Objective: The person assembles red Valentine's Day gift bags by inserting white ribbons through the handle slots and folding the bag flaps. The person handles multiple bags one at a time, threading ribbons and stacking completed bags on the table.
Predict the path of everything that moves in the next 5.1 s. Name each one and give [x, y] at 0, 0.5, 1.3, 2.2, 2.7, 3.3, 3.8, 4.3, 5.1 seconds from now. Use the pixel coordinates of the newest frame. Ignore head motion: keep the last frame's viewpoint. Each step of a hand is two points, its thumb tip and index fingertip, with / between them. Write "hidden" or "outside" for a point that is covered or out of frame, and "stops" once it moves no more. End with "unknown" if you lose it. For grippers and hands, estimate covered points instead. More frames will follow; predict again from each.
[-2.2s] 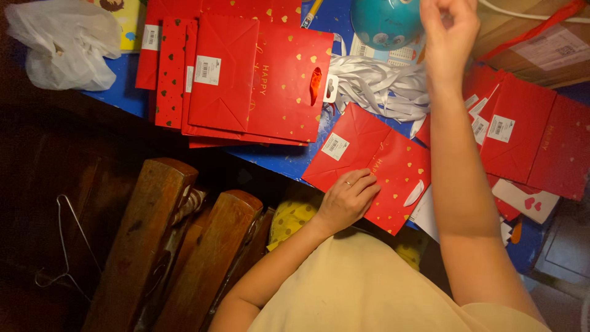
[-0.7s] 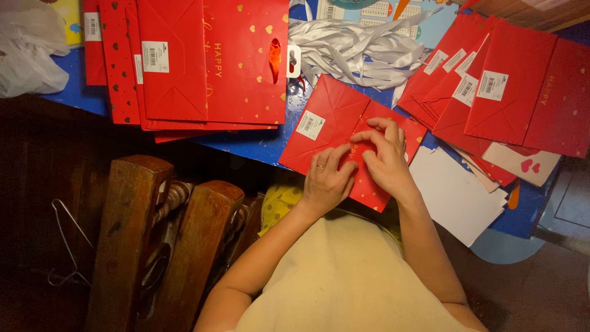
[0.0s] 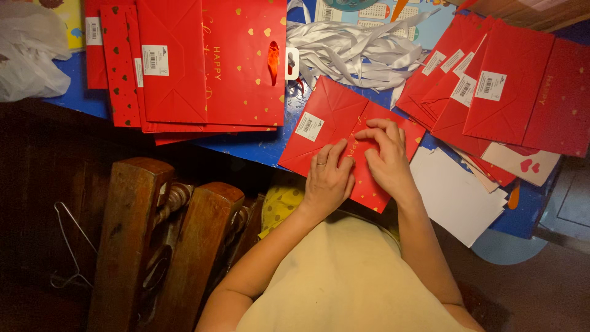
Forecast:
red gift bag with gold hearts: [351, 141] [353, 140] [362, 144] [314, 114] [196, 63] [194, 79] stops
red gift bag with gold hearts: [531, 89] [531, 89] [531, 89] [531, 89] [531, 89] [564, 97] [546, 134] [446, 144] [400, 145]
left hand: [350, 171]/[350, 160] [353, 171]/[355, 162] [327, 151]/[316, 127] [242, 142]/[229, 117] [257, 131]/[250, 117] [374, 160]/[380, 154] [406, 169]/[407, 147] [392, 163]/[401, 143] [392, 170]/[394, 160]
right hand: [372, 151]/[360, 137] [377, 149]/[368, 134] [408, 168]/[429, 139] [370, 140]/[368, 137] [316, 102]/[309, 91] [452, 131]/[513, 108] [465, 155]/[474, 134] [451, 177]/[486, 157] [412, 181]/[408, 172]

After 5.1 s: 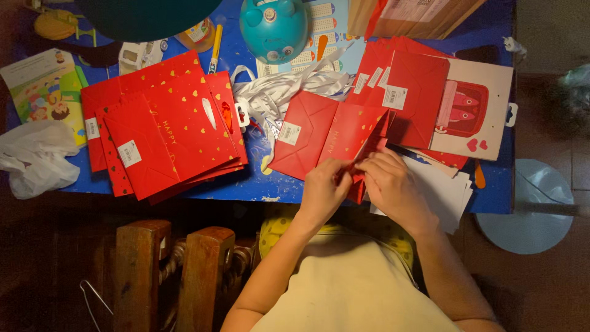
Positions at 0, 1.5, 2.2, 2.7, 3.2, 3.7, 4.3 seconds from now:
red gift bag with gold hearts: [332, 143] [334, 157] [321, 139] [324, 150] [327, 133] [322, 128] [317, 127]
white cardboard insert: [435, 196] [400, 192] [346, 190] hidden hidden hidden hidden
left hand: [351, 169]/[350, 161] [288, 150]/[285, 142] [294, 138]/[292, 130] [310, 139]/[310, 139] [287, 133]/[289, 128] [301, 141]/[303, 133] [284, 131]/[283, 122]
right hand: [368, 174]/[363, 167] [400, 209]/[415, 178] [369, 184]/[378, 170] [326, 133]/[327, 133] [334, 117]/[332, 117] [315, 108]/[311, 104] [301, 127]/[296, 119]

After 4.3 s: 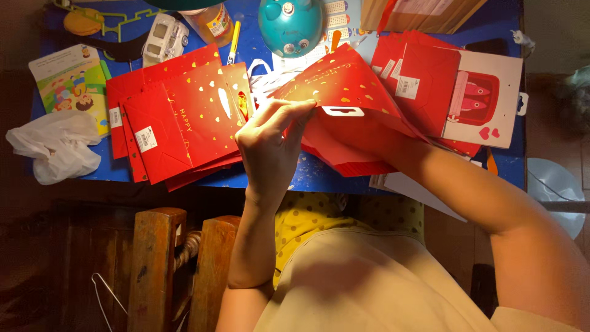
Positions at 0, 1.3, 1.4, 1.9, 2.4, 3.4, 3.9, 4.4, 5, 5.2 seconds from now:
red gift bag with gold hearts: [341, 106] [316, 77] [317, 82] [332, 131] [322, 121] [334, 166] [332, 158] [336, 159] [326, 155] [324, 154]
left hand: [309, 110]/[309, 100] [297, 116]/[257, 75] [291, 111]/[267, 83] [300, 147]/[279, 115] [301, 155]/[284, 132] [309, 197]/[312, 188] [340, 201]/[324, 172] [342, 199]/[335, 175] [346, 165]/[331, 139] [346, 160]/[326, 133]
right hand: [317, 118]/[311, 111] [371, 92]/[381, 44] [382, 99]/[390, 54] [355, 151]/[359, 119] [357, 142]/[357, 126] [416, 109]/[384, 104] [382, 136]/[386, 112] [383, 136]/[388, 109] [345, 123]/[343, 110] [328, 98]/[325, 89]

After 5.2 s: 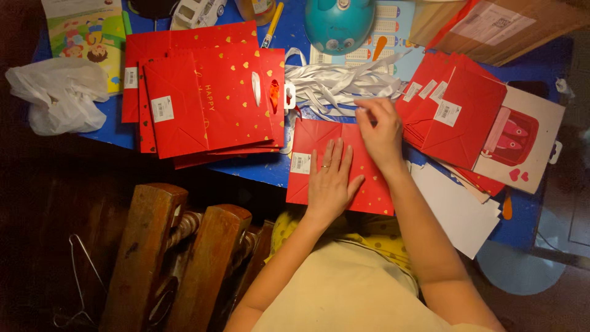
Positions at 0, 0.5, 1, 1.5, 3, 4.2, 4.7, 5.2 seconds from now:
white ribbon: hidden hidden hidden hidden hidden [345, 125] [358, 132] [506, 204]
left hand: [363, 178]/[348, 146] [363, 176]/[349, 145] [344, 169]/[336, 154] [319, 178]/[317, 160] [331, 177]/[337, 157] [341, 165]/[346, 157] [341, 169]/[346, 164] [385, 178]/[380, 166]
right hand: [360, 111]/[358, 101] outside [365, 68]/[365, 63] [344, 164]/[346, 161] [363, 124]/[364, 122] [363, 144]/[355, 137] [372, 138]/[372, 135] [586, 244]/[586, 245]

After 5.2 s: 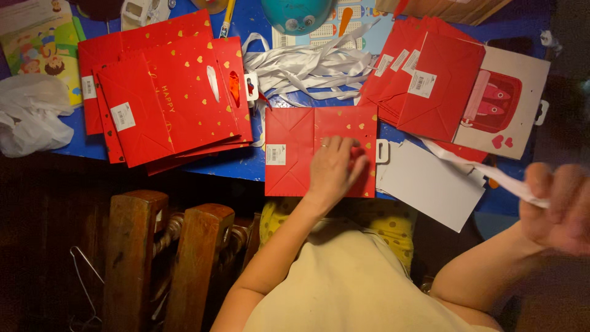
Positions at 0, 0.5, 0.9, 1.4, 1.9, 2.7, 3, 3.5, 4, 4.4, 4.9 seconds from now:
white ribbon: [489, 172] [445, 180] [439, 191] [439, 193] [342, 158] [331, 149] [338, 155] [345, 159] [346, 163] [343, 166] [340, 165]
left hand: [363, 157]/[357, 145] [364, 165]/[356, 146] [341, 163]/[340, 153] [345, 169]/[346, 165] [322, 153]/[324, 152] [298, 121]/[300, 118] [336, 129]/[341, 122] [346, 137]/[345, 134] [345, 138]/[345, 135] [346, 138]/[344, 134] [340, 129]/[348, 131]
right hand: [572, 206]/[573, 207] [391, 154]/[393, 148] [359, 166]/[361, 164] [358, 170]/[359, 161] [358, 159]/[371, 160] [361, 152]/[370, 142] [362, 153]/[368, 144] [361, 156]/[366, 144] [357, 159]/[359, 144] [360, 160]/[360, 145] [360, 143]/[358, 136]

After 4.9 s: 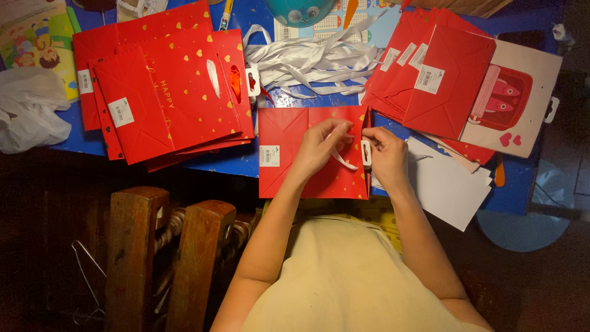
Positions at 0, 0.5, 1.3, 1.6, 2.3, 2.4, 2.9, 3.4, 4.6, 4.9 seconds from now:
red gift bag with gold hearts: [313, 152] [314, 153] [315, 150] [315, 150] [316, 147] [318, 153] [315, 176] [327, 135] [317, 163] [316, 163]
white ribbon: [343, 161] [342, 158] [349, 152] [360, 150] [352, 151] [350, 151] hidden hidden hidden hidden
white ribbon: hidden hidden hidden hidden hidden hidden hidden hidden [310, 88] [376, 103]
left hand: [344, 125]/[351, 126] [341, 124]/[350, 124] [342, 133]/[348, 127] [361, 149]/[357, 132] [349, 170]/[353, 140] [350, 186]/[355, 153] [302, 196]/[320, 180] [353, 177]/[353, 164] [381, 177]/[363, 153] [363, 178]/[354, 164]
right hand: [363, 139]/[362, 132] [373, 132]/[373, 132] [394, 124]/[392, 122] [419, 125]/[415, 122] [365, 183]/[360, 181] [357, 186]/[357, 184] [350, 211]/[351, 183] [389, 161]/[395, 139] [321, 102]/[326, 97] [425, 119]/[423, 112]

